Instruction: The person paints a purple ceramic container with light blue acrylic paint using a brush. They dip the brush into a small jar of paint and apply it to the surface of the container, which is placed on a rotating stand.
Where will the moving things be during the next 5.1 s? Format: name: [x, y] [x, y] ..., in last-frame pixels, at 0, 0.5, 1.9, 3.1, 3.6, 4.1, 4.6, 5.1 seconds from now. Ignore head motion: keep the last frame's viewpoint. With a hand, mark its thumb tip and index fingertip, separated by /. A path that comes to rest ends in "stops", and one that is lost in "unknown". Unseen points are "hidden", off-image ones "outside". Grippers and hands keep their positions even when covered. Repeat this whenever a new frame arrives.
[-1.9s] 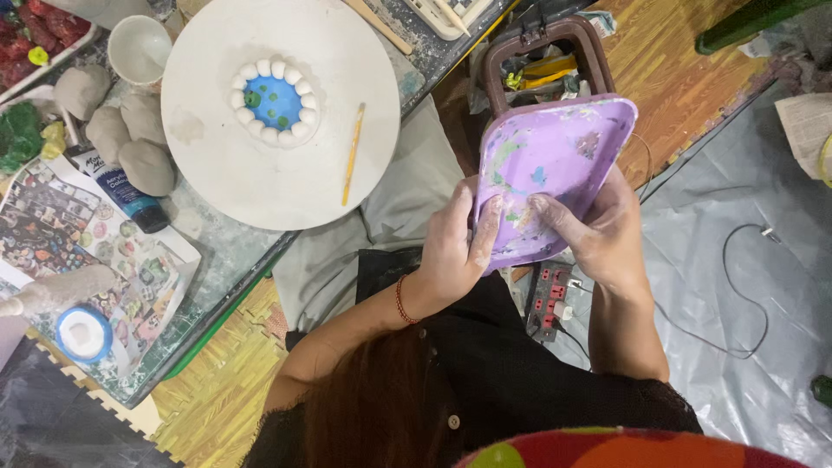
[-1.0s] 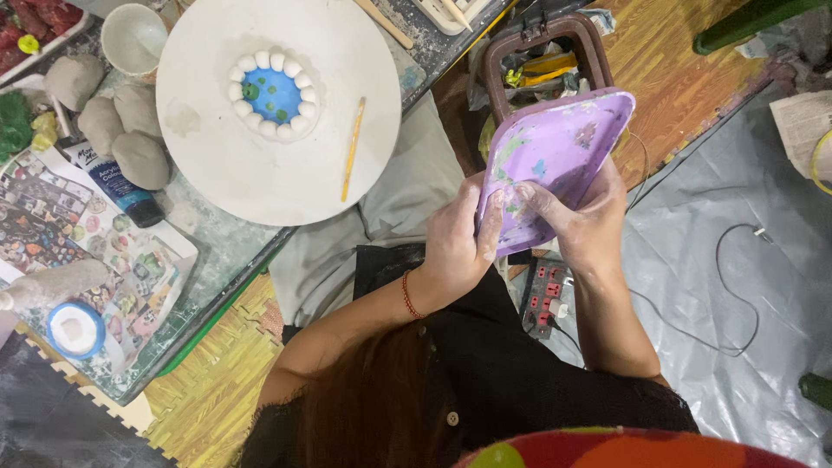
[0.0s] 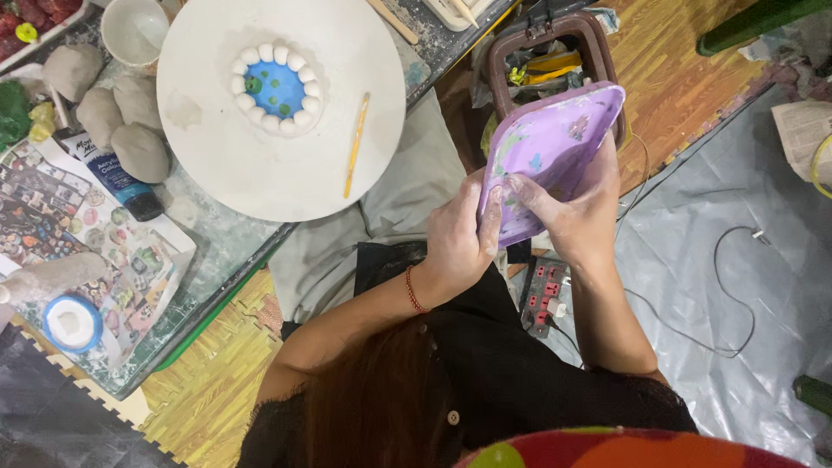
purple paint-stained tray: [547, 162] [545, 162] [532, 176] [542, 172] [543, 169] [545, 170] [530, 157] [609, 90]
left hand: [499, 198]/[494, 171] [504, 196]/[497, 173] [505, 191]/[492, 167] [492, 175]/[485, 155] [495, 169]/[488, 159] [499, 167]/[487, 153] [480, 162]/[482, 129] [524, 165]/[523, 155]
right hand: [508, 182]/[561, 120] [512, 178]/[554, 119] [532, 156]/[543, 151] [544, 177]/[596, 123] [545, 183]/[605, 135] [559, 188]/[604, 133] [565, 170]/[571, 125] [632, 114]/[637, 114]

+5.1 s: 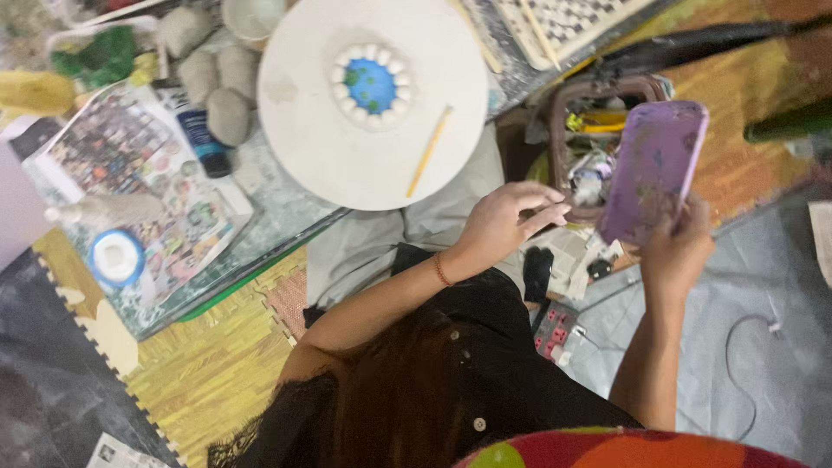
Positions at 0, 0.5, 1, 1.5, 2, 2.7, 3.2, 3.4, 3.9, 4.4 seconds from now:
purple paint-stained tray: [654, 173] [385, 213] [247, 159] [251, 135] [309, 180] stops
blue clay pond with white beaded rim: [370, 86] [370, 86] [331, 17] [356, 19] [373, 29] [399, 71] stops
blue acrylic paint tube: [196, 130] [196, 130] [196, 130] [196, 130] [184, 115] [162, 88] [313, 172] [283, 158] [310, 137] [379, 123]
black tube cap: [216, 165] [216, 165] [216, 165] [216, 165] [204, 152] [186, 131] [289, 191] [280, 186] [295, 178] [312, 224]
left hand: [564, 222]/[563, 213] [326, 196]/[349, 153] [232, 153]/[196, 122] [253, 86]/[221, 49] [193, 117]/[131, 89] [190, 152]/[171, 124] [271, 173]/[306, 164] [250, 228]/[241, 193] [290, 198]/[270, 173] [265, 210]/[306, 213]
right hand: [667, 199]/[671, 201] [440, 219]/[432, 164] [316, 74]/outside [330, 48]/[336, 52] [303, 98]/[296, 107] [272, 144]/[269, 114] [295, 173]/[287, 108] [311, 136]/[319, 96] [304, 140]/[323, 72] [380, 99]/[382, 60]

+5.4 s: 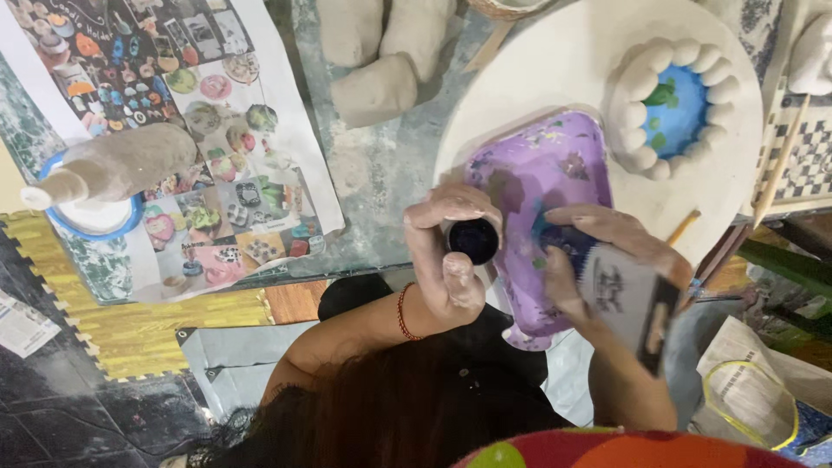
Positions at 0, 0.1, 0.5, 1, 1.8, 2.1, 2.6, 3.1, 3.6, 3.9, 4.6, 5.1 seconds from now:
blue acrylic paint tube: [605, 273] [656, 267] [741, 263] [713, 295] [600, 236] [584, 208] [546, 157] [540, 190] [509, 118] outside outside outside
black tube cap: [473, 241] [474, 242] [531, 264] [553, 254] [467, 220] [446, 203] [388, 172] [393, 213] [355, 180] [263, 28] outside outside
small white paint jar: hidden hidden hidden hidden hidden hidden hidden hidden hidden hidden outside [802, 43]
left hand: [457, 260]/[466, 211] [464, 263]/[460, 208] [560, 322]/[543, 233] [574, 305]/[569, 224] [497, 253]/[512, 191] [480, 232]/[493, 175] [428, 184]/[444, 136] [435, 236]/[425, 158] [417, 199]/[392, 117] [286, 23]/outside outside [721, 101]/outside
right hand: [558, 253]/[600, 227] [615, 243]/[653, 219] [781, 271]/[736, 235] [697, 303]/[741, 233] [653, 244]/[698, 217] [652, 216]/[660, 212] [622, 191]/[674, 156] [624, 125]/[589, 93] [610, 84]/[598, 87] [701, 14]/outside outside [779, 83]/outside

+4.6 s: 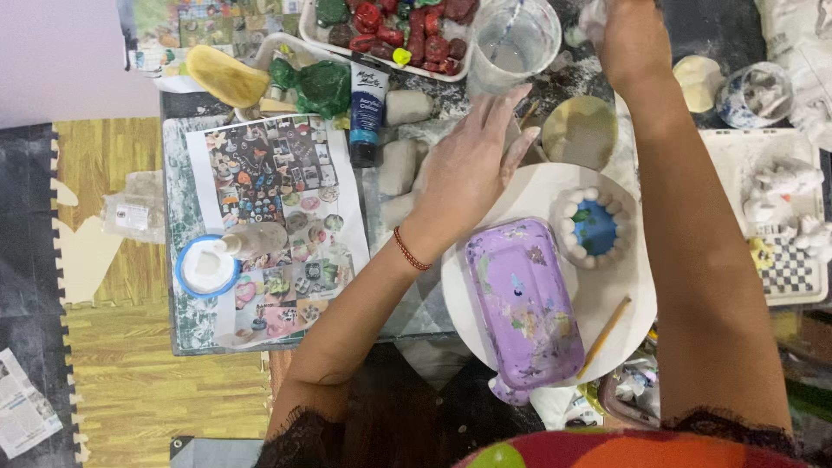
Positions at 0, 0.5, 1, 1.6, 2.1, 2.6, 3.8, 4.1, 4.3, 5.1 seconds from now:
small white paint jar: [594, 18] [613, 181] [551, 324] [573, 283] [510, 239] [464, 195] [814, 18] [805, 16] stops
white jar lid: hidden [644, 181] [676, 232] [716, 296] [721, 227] stops
left hand: [529, 141]/[521, 90] [594, 211]/[590, 135] [521, 358]/[554, 334] [567, 321]/[594, 261] [534, 263]/[530, 231] [473, 219]/[471, 183] [811, 52]/[792, 9] [802, 49]/[776, 12] [803, 46]/[780, 8] [796, 45]/[769, 10]
right hand: [595, 27]/[608, 9] [605, 198]/[643, 161] [603, 382]/[590, 342] [669, 323]/[712, 286] [598, 345]/[637, 340] [810, 301]/[814, 310] outside outside outside outside

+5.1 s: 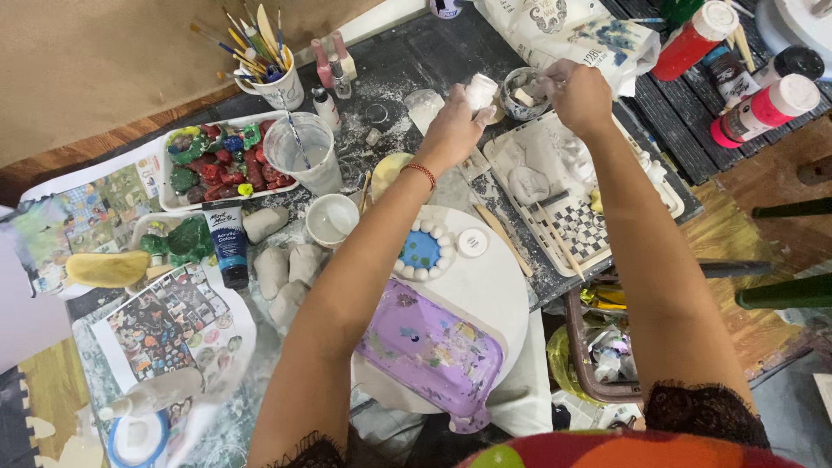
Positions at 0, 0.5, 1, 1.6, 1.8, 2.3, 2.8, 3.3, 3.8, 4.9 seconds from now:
small white paint jar: [480, 94] [479, 100] [468, 104] [439, 276] [426, 292] [422, 334] [435, 345] [441, 352] [409, 346] [328, 388]
yellow paintbrush: hidden hidden hidden [545, 266] [534, 310] [534, 397] [463, 372] [475, 366] [527, 382] [483, 426]
left hand: [491, 110]/[465, 101] [491, 115]/[465, 106] [485, 116]/[460, 112] [450, 295]/[453, 251] [440, 317]/[427, 264] [434, 351]/[413, 298] [451, 363]/[429, 313] [457, 371]/[435, 317] [429, 361]/[400, 318] [360, 386]/[329, 360]
right hand: [546, 82]/[545, 79] [535, 97]/[544, 94] [549, 83]/[556, 91] [555, 288]/[553, 261] [547, 326]/[559, 302] [578, 415]/[577, 402] [487, 404]/[497, 381] [483, 365]/[489, 358] [581, 382]/[570, 385] [522, 426]/[518, 418]

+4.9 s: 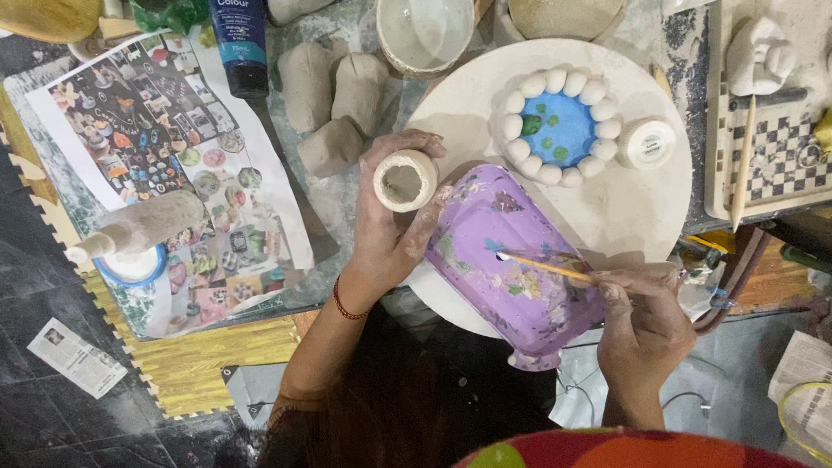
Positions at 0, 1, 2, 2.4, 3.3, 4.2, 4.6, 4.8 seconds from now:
small white paint jar: [404, 182] [406, 179] [420, 184] [463, 216] [489, 236] [446, 200] [447, 192] [449, 193]
yellow paintbrush: [569, 273] [564, 278] [596, 292] [646, 335] [526, 262] [594, 289] [567, 288] [557, 285]
left hand: [447, 191]/[417, 144] [448, 190]/[421, 142] [453, 196]/[424, 148] [464, 226]/[464, 170] [482, 250]/[504, 201] [464, 226]/[451, 156] stops
right hand: [611, 285]/[613, 278] [596, 290]/[592, 292] [655, 307]/[647, 297] [687, 349]/[686, 331] [534, 281]/[550, 271] [617, 301]/[632, 303] [587, 302]/[605, 299] [577, 301]/[597, 296]

